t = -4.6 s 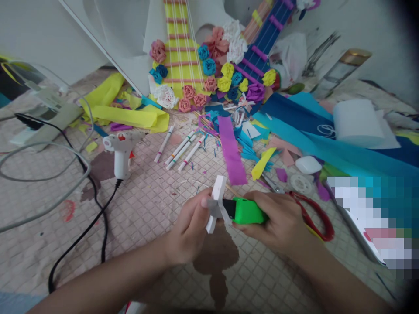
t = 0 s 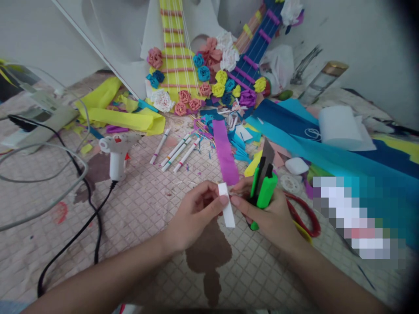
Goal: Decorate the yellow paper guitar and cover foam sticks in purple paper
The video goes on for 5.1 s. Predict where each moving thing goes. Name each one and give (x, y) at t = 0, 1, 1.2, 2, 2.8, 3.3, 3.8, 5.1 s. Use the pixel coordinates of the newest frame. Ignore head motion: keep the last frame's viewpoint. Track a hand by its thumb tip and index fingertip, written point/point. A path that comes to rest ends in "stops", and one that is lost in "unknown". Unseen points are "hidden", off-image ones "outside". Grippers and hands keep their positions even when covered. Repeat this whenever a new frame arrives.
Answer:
green utility knife: (263, 184) (230, 208) (230, 206) (233, 202) (236, 202) (239, 197) (234, 205) (254, 189)
white foam strip: (227, 205) (193, 193) (195, 197) (199, 206) (195, 209) (205, 214) (200, 207) (221, 216)
left hand: (229, 195)/(225, 206) (195, 176)/(199, 195) (194, 178)/(201, 197) (205, 187)/(205, 201) (198, 186)/(201, 203) (206, 190)/(211, 216) (202, 185)/(207, 204) (224, 196)/(216, 211)
right hand: (231, 199)/(234, 190) (225, 220)/(228, 205) (224, 217)/(229, 207) (225, 213)/(232, 202) (227, 213)/(234, 202) (231, 207)/(235, 197) (227, 216)/(237, 207) (233, 196)/(225, 192)

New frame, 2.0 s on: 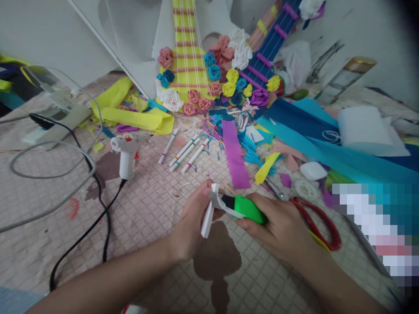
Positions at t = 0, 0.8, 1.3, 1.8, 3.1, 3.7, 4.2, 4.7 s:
green utility knife: (245, 208) (248, 209) (252, 203) (246, 211) (270, 196) (253, 204) (245, 204) (263, 178)
white foam strip: (209, 210) (206, 214) (216, 220) (210, 211) (232, 222) (214, 211) (211, 208) (220, 214)
left hand: (216, 190)/(216, 206) (210, 189)/(212, 208) (217, 194)/(221, 222) (212, 188)/(217, 209) (236, 202)/(227, 217) (215, 189)/(216, 208) (213, 185)/(210, 201) (225, 202)/(219, 213)
right hand: (237, 219)/(243, 208) (239, 221)/(246, 208) (244, 214)/(247, 202) (239, 223)/(249, 213) (246, 202)/(237, 196) (241, 214)/(244, 200) (238, 215)/(241, 199) (255, 182)/(261, 191)

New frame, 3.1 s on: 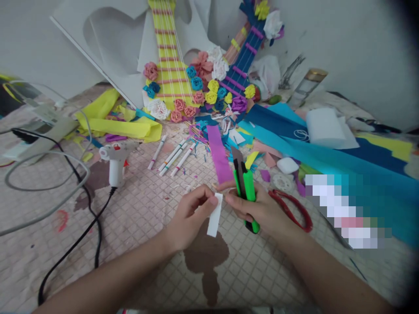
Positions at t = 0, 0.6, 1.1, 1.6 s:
green utility knife: (245, 188) (233, 197) (227, 198) (241, 174)
white foam strip: (215, 215) (199, 206) (197, 205) (207, 211)
left hand: (217, 196)/(211, 211) (198, 187)/(200, 204) (197, 183)/(196, 199) (211, 199)/(206, 210)
right hand: (225, 195)/(219, 192) (222, 207)/(226, 195) (219, 208)/(225, 195) (234, 178)/(241, 187)

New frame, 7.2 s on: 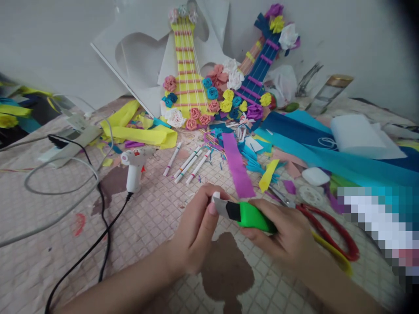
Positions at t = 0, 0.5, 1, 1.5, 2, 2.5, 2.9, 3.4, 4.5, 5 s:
green utility knife: (250, 215) (251, 218) (252, 218) (251, 219) (251, 222) (252, 222) (253, 222) (263, 208) (283, 184) (275, 199)
white foam strip: (215, 199) (218, 199) (220, 200) (221, 203) (219, 206) (218, 207) (216, 208) (209, 200) (232, 207) (239, 211)
left hand: (214, 206)/(230, 203) (227, 226)/(234, 199) (229, 224)/(235, 204) (228, 224)/(233, 215) (226, 227)/(226, 219) (228, 230)/(226, 220) (228, 230)/(226, 220) (223, 215)/(216, 218) (236, 202)/(238, 222) (239, 208)/(241, 228)
right hand: (244, 227)/(246, 217) (245, 232)/(250, 217) (246, 232)/(250, 217) (245, 234)/(253, 223) (246, 236)/(251, 220) (247, 238)/(253, 222) (247, 237)/(255, 224) (255, 220)/(261, 214) (259, 193)/(265, 201) (249, 206)/(247, 210)

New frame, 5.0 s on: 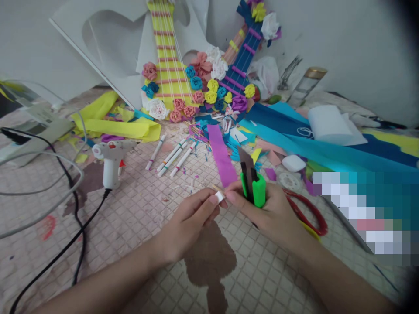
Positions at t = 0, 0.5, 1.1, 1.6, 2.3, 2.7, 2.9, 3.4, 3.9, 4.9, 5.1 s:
green utility knife: (253, 184) (235, 198) (234, 200) (234, 199) (233, 204) (232, 205) (233, 205) (233, 207) (247, 190) (252, 182) (260, 179)
white foam strip: (219, 198) (203, 185) (200, 187) (204, 189) (200, 189) (202, 190) (202, 192) (198, 192) (204, 192) (217, 196) (211, 190)
left hand: (219, 195)/(221, 215) (203, 192)/(215, 195) (202, 201)/(213, 191) (204, 198)/(216, 196) (200, 196)/(213, 195) (203, 200)/(216, 196) (202, 201)/(216, 199) (196, 203)/(211, 201) (206, 199)/(216, 190) (219, 198)/(219, 192) (213, 191)/(214, 188)
right hand: (228, 192)/(227, 197) (227, 210)/(235, 198) (224, 211)/(235, 197) (223, 211)/(235, 197) (224, 213)/(234, 200) (224, 215)/(235, 204) (223, 217)/(234, 204) (225, 220)/(234, 202) (238, 200)/(240, 200) (225, 194)/(229, 187) (234, 184)/(233, 186)

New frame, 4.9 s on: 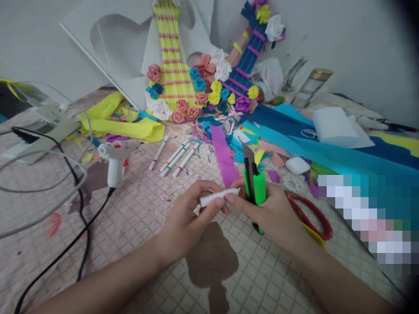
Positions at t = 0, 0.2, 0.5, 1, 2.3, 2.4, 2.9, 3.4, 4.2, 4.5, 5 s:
green utility knife: (255, 184) (264, 180) (253, 187) (257, 185) (267, 182) (266, 183) (267, 181) (265, 184) (264, 185) (264, 185) (258, 191)
white foam strip: (219, 197) (213, 191) (218, 197) (221, 201) (219, 192) (220, 200) (222, 184) (219, 186) (220, 178) (220, 179) (218, 183)
left hand: (222, 200)/(222, 193) (216, 192)/(217, 189) (221, 199)/(222, 193) (221, 194)/(222, 198) (212, 197)/(218, 184) (213, 198)/(219, 189) (211, 194)/(213, 177) (219, 193)/(213, 178) (215, 189)/(218, 196) (215, 187)/(220, 196) (216, 189)/(217, 202)
right hand: (228, 195)/(231, 188) (237, 185)/(236, 187) (226, 196)/(232, 194) (233, 190)/(229, 188) (243, 176)/(246, 188) (242, 177)/(246, 188) (241, 178)/(239, 178) (238, 182)/(238, 181) (233, 192)/(237, 188) (231, 191)/(237, 188) (230, 195)/(234, 191)

